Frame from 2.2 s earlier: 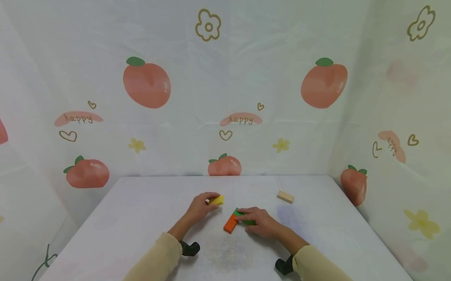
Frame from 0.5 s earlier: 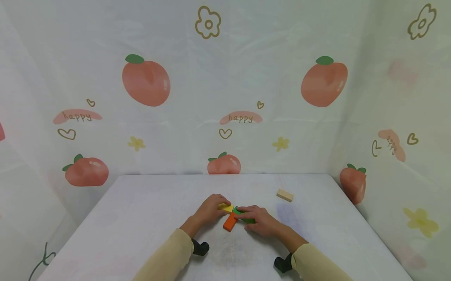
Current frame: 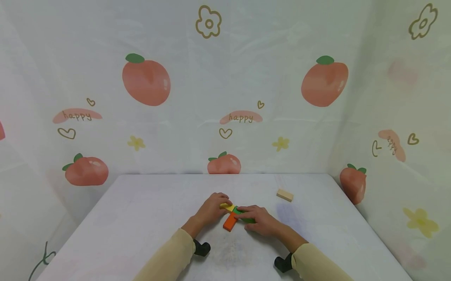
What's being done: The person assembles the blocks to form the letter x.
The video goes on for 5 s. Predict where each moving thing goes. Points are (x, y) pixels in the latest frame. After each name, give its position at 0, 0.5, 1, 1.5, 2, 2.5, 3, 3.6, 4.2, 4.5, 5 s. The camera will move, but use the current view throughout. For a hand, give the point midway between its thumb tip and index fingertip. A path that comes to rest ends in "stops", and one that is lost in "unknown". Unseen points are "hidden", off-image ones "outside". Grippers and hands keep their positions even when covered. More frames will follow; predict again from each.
left hand: (228, 210) (229, 211) (228, 212) (229, 213) (231, 218) stops
right hand: (238, 223) (237, 223) (237, 224) (237, 224) (241, 217) (254, 212) (265, 206) (276, 197) (280, 195) stops

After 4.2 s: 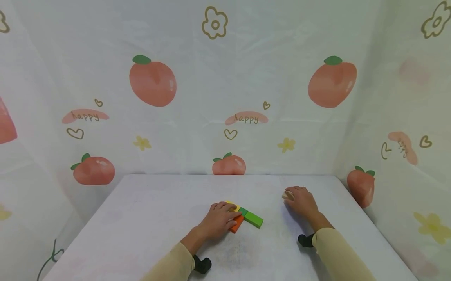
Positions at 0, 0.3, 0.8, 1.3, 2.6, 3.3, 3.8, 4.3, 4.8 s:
natural wood rectangular block: (288, 195) (287, 196) (287, 195) (286, 194) (273, 192) (266, 198) (260, 202) (254, 205) (252, 206)
right hand: (285, 197) (285, 198) (286, 198) (285, 196) (272, 194) (264, 200) (258, 205) (252, 208) (248, 209)

